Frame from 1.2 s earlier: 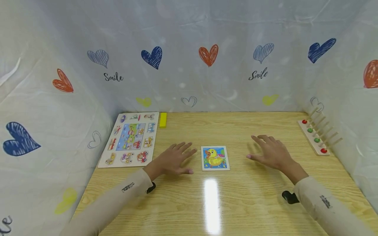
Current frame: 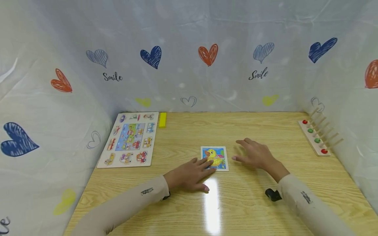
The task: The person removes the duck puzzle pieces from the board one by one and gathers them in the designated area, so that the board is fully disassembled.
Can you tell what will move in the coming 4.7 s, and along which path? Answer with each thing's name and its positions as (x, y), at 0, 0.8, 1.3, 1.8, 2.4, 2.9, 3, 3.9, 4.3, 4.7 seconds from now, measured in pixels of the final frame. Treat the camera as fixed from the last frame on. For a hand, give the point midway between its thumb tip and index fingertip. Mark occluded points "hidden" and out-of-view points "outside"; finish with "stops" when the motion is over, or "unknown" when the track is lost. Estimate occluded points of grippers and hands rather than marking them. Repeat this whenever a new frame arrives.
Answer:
right hand: (234, 150) (224, 153) (221, 156) (218, 153) (215, 154) (213, 153) (211, 152) (205, 152) stops

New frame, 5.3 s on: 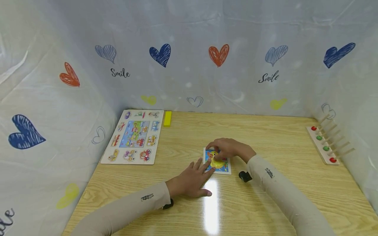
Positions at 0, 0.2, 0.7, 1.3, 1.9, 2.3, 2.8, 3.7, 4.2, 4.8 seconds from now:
blue puzzle piece with orange duck beak: (209, 153) (209, 153) (209, 153) (209, 153) (209, 153) (209, 153) (209, 153) (209, 151) (210, 151) (220, 146)
right hand: (209, 154) (209, 154) (208, 154) (209, 155) (209, 155) (209, 155) (208, 155) (206, 152) (206, 153) (217, 147)

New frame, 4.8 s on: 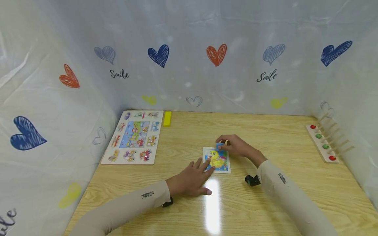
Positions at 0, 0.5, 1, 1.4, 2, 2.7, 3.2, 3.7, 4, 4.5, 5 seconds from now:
blue puzzle piece with orange duck beak: (220, 146) (229, 145) (234, 145) (236, 147) (236, 148) (235, 145) stops
left hand: (213, 179) (219, 180) stops
right hand: (216, 146) (226, 146) (231, 147) (233, 148) (235, 148) (234, 146) stops

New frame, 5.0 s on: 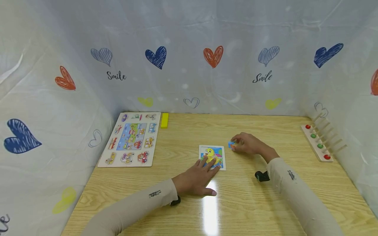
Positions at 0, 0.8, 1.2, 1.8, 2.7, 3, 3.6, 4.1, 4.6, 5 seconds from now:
right hand: (231, 144) (213, 149) (209, 151) stops

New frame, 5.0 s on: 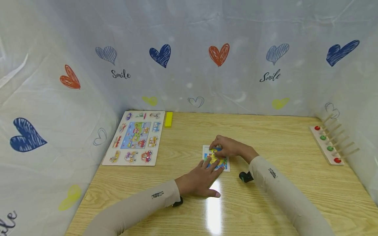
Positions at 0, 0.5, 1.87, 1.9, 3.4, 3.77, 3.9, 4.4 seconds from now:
blue puzzle piece with yellow duck head: (214, 151) (214, 150) (216, 149) (216, 149) (251, 146) stops
right hand: (211, 153) (210, 153) (212, 150) (212, 150) (249, 146) stops

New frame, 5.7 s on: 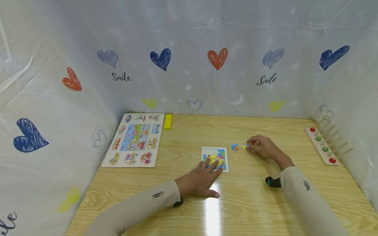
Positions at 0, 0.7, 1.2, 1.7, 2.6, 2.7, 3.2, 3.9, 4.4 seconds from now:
right hand: (245, 146) (224, 152) (222, 154) (220, 156) (218, 156) (218, 155) (218, 154) (221, 154) (222, 155)

